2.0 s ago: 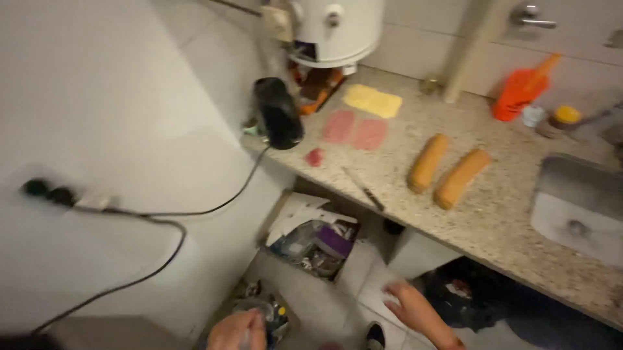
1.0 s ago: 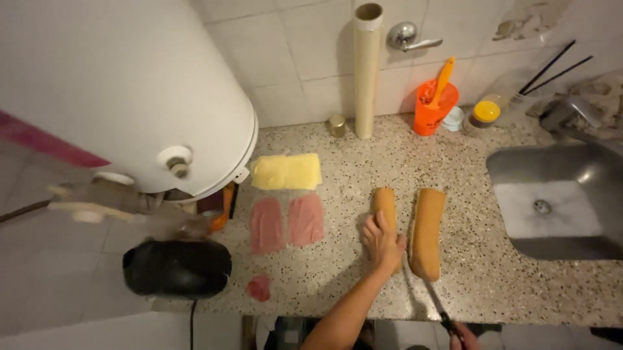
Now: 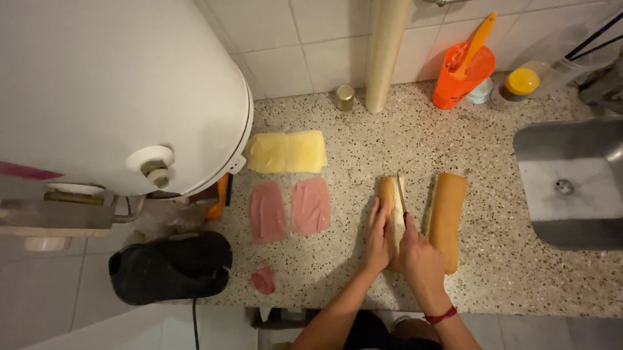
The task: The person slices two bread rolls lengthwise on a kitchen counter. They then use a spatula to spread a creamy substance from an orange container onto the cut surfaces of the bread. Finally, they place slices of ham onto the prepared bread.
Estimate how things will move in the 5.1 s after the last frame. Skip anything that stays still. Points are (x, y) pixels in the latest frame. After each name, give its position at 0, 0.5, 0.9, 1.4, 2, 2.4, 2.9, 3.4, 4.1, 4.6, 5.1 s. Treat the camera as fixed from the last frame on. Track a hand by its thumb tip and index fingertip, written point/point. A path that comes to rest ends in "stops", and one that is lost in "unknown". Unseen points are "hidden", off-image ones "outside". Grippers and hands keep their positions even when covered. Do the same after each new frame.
black-handled knife: (403, 206) (403, 197) (397, 203) (400, 226) (400, 254) (402, 268) (411, 291) (415, 297) (420, 294) (434, 298) (431, 271)
left hand: (390, 221)/(386, 200) (389, 223)/(385, 198) (401, 227)/(392, 199) (389, 223)/(392, 200) (389, 223)/(389, 199) (387, 222)/(388, 200) (389, 224)/(391, 200) (390, 223)/(392, 199) (399, 221)/(390, 200) (378, 226)/(365, 205) (379, 215)/(366, 201)
right hand: (409, 236)/(410, 215) (398, 232)/(400, 209) (395, 228)/(395, 204) (398, 245)/(399, 220) (404, 263)/(400, 236) (403, 278)/(400, 248) (406, 311)/(404, 275) (392, 330)/(401, 293) (400, 308)/(400, 281) (419, 299)/(422, 269) (424, 284)/(423, 258)

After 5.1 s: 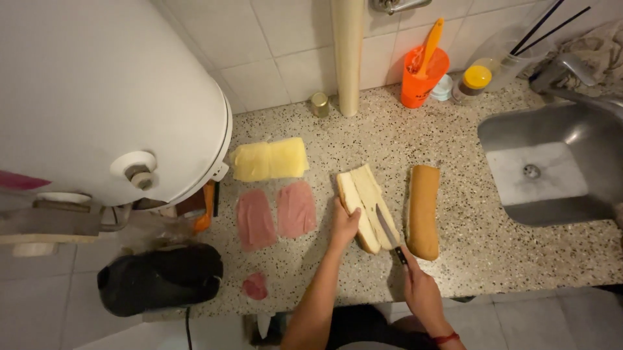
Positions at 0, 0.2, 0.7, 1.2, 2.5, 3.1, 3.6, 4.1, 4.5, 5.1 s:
black-handled knife: (390, 236) (386, 222) (381, 199) (469, 229) (410, 187) (406, 202) (407, 220) (406, 236) (405, 249) (408, 272)
narrower bread roll: (368, 208) (362, 192) (360, 168) stops
wider bread roll: (423, 212) (423, 212) (423, 212) (423, 211) (405, 209) (404, 200) (406, 204) (407, 207) stops
left hand: (358, 209)/(346, 198) (351, 191)/(338, 184) (350, 162)/(331, 155) (439, 204)/(433, 174) (417, 197)/(404, 170) (401, 182)/(397, 166) (404, 192)/(402, 172) (404, 195)/(403, 172) stops
right hand: (406, 270)/(403, 246) (398, 250)/(396, 229) (391, 216)/(391, 198) (475, 254)/(482, 234) (414, 202)/(412, 181) (403, 221)/(404, 200) (403, 237)/(408, 217) (414, 264)/(410, 233) (413, 278)/(411, 247) (415, 317)/(416, 279)

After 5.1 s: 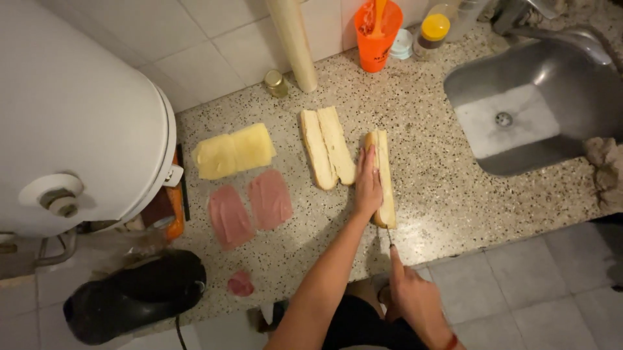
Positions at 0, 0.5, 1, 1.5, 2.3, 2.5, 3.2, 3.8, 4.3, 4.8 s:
black-handled knife: (391, 241) (382, 223) (396, 218) (431, 211) (464, 164) (460, 168) (456, 160) stops
narrower bread roll: (327, 147) (327, 147) (327, 147) (327, 147) (328, 142) (328, 141) (349, 159) (338, 161) stops
wider bread roll: (382, 179) (380, 176) (388, 179) (398, 177) (396, 133) stops
orange plastic cup: (377, 37) (377, 37) (377, 37) (377, 37) (377, 37) (377, 37) (377, 37) (379, 34) (375, 102) (336, 197)
orange spatula: (379, 14) (379, 14) (379, 14) (379, 14) (379, 14) (379, 14) (380, 4) (400, 17) (387, 108) (393, 138)
left hand: (375, 170)/(371, 144) (374, 169)/(369, 143) (387, 172)/(368, 146) (385, 177)/(358, 152) (376, 151)/(370, 142) (337, 167)/(334, 166) (337, 154)/(316, 144) (399, 33)/(358, 23) (386, 105)/(351, 81) (353, 207)/(318, 192)
right hand: (400, 286)/(395, 250) (389, 251)/(385, 231) (402, 255)/(403, 228) (443, 242)/(446, 224) (472, 194)/(480, 165) (460, 192)/(474, 167) outside outside/(405, 5) (393, 93)/(388, 92) (415, 102)/(413, 123)

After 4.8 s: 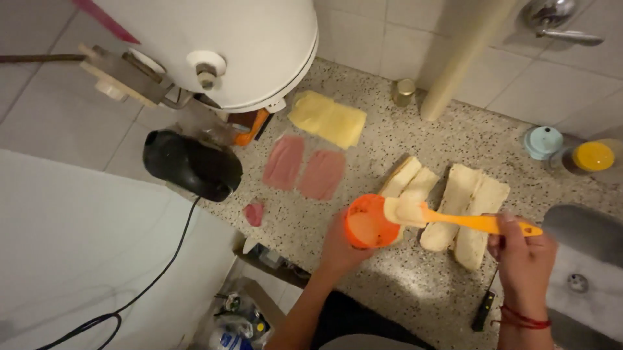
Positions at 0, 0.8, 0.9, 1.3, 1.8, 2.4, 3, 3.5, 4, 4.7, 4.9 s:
narrower bread roll: (404, 192) (404, 192) (404, 192) (404, 192) (394, 198) stops
orange plastic cup: (372, 223) (343, 257) (346, 264) stops
orange spatula: (458, 219) (391, 235) (401, 234) (395, 241) (417, 206) (391, 237) (432, 194) (439, 201) (398, 252) (444, 199) (441, 246)
left hand: (379, 244)/(363, 209) (357, 272)/(331, 238) (362, 277)/(345, 241) (334, 235)/(334, 223) (362, 214)/(361, 198) (363, 213)/(363, 199) (362, 213)/(362, 199) (364, 215)/(364, 199) (364, 215)/(365, 205) (336, 223)/(341, 209) (342, 279)/(340, 234)
right hand: (504, 214)/(486, 227) (397, 267)/(393, 253) (409, 261)/(406, 256) (395, 267)/(393, 254) (438, 213)/(434, 217) (405, 256)/(398, 249) (451, 193)/(444, 198) (463, 195)/(455, 208) (397, 282)/(392, 267) (464, 195)/(456, 214) (478, 248)/(464, 257)

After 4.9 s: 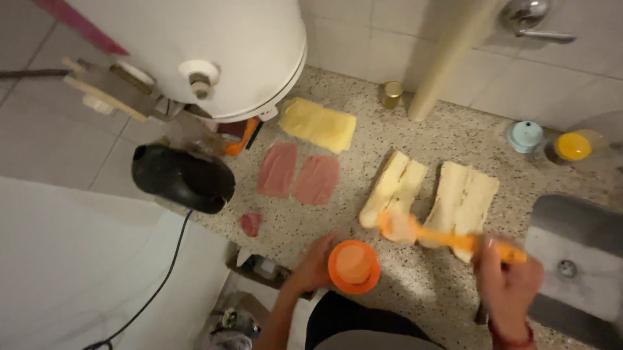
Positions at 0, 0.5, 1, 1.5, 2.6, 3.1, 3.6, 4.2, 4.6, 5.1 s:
orange plastic cup: (353, 266) (373, 258) (366, 271) stops
orange spatula: (450, 240) (407, 252) (433, 213) (423, 212) (431, 206) (426, 213) (426, 209) (408, 215) (395, 232) (407, 246)
left hand: (352, 282)/(345, 236) (385, 269)/(380, 244) (379, 280)/(370, 252) (366, 239)/(350, 205) (349, 232)/(370, 201) (341, 224)/(361, 215) (370, 231)/(353, 199) stops
right hand: (488, 239)/(474, 249) (431, 244)/(423, 250) (465, 208)/(456, 219) (449, 209)/(442, 215) (452, 203)/(445, 205) (441, 217)/(437, 215) (445, 208)/(437, 210) (421, 214)/(417, 216) (404, 257)/(403, 252) (421, 270)/(410, 258)

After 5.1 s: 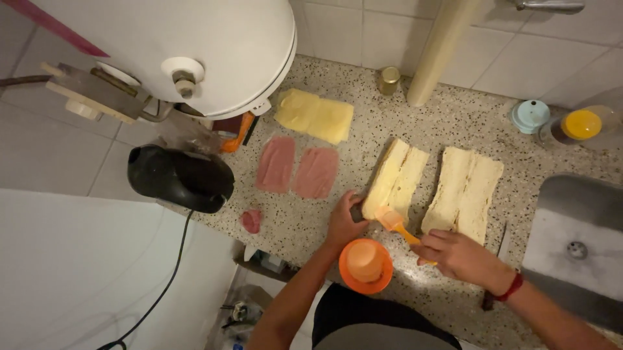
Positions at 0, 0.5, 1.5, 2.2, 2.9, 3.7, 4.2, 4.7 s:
orange spatula: (407, 236) (419, 230) (389, 241) (406, 218) (404, 215) (399, 209) (396, 209) (394, 208)
right hand: (422, 261)/(411, 249) (446, 249)/(424, 244) (403, 263)/(397, 248) (427, 218)/(421, 221) (417, 218)/(412, 216) (414, 213)/(405, 208) (407, 211)/(402, 209) (405, 212)/(397, 211)

